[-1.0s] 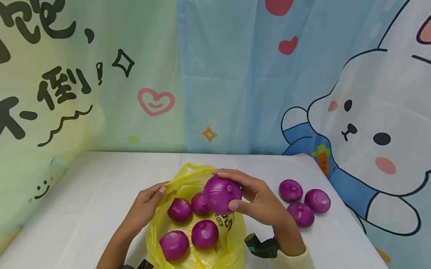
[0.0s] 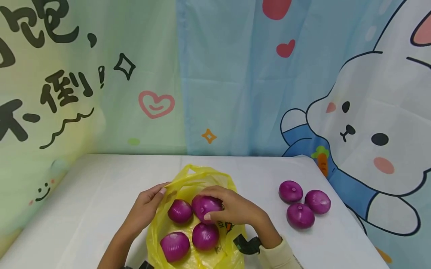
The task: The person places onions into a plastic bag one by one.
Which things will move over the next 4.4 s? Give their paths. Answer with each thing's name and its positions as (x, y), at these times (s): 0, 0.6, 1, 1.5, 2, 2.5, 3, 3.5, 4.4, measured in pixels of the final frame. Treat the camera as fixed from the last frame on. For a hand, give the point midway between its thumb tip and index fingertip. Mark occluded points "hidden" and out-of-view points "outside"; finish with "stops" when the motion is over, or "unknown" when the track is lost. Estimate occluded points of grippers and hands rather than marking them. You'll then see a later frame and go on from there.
purple onion: (208, 209) (219, 219) stops
purple onion: (300, 216) (300, 216) (300, 216) (300, 216) (300, 216) (300, 216) (300, 216) (299, 214) (280, 218)
right hand: (206, 203) (211, 201) (222, 194) (231, 183) (249, 176) (267, 180) (300, 193) (302, 206) (280, 212)

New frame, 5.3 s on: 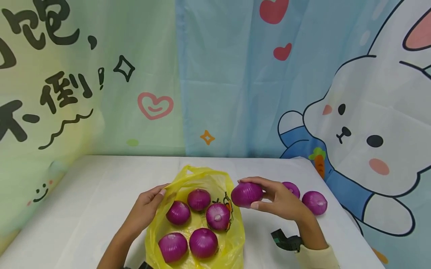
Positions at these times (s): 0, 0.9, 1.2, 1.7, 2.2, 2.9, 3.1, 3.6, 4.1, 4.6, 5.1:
purple onion: (246, 194) (219, 192) (209, 197) (206, 205) (198, 217) (198, 222) stops
right hand: (250, 191) (222, 188) (211, 192) (206, 200) (208, 200) (227, 185) (236, 180) (264, 165) (282, 164) (288, 167) (285, 171)

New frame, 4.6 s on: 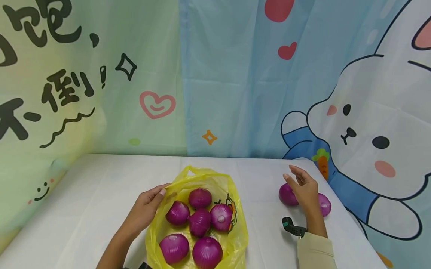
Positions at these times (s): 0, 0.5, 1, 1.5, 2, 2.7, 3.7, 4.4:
purple onion: (289, 194) (289, 194) (278, 192) (271, 190) (263, 183) (235, 183) (212, 206) (213, 201)
right hand: (291, 168) (288, 172) (274, 183) (268, 178) (263, 170) (237, 172) (209, 197) (211, 195)

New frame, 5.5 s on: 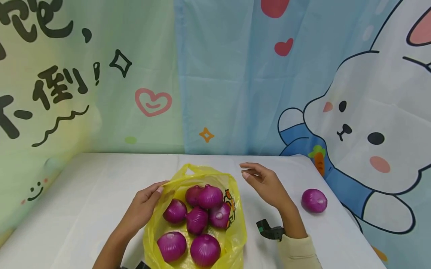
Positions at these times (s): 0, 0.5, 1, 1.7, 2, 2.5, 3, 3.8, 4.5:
purple onion: (314, 200) (314, 200) (314, 200) (314, 200) (311, 199) (304, 192) (295, 182) (276, 169) (255, 164)
right hand: (247, 168) (277, 163) (309, 166) (317, 175) (311, 186) (303, 184) (295, 173) (279, 160) (259, 155)

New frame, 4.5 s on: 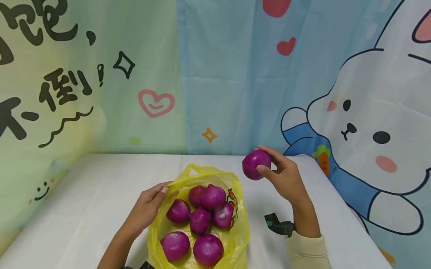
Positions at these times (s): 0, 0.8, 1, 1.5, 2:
purple onion: (257, 164) (209, 186) (199, 193) (185, 208) (184, 204)
right hand: (262, 155) (211, 178) (200, 186) (185, 202) (191, 196)

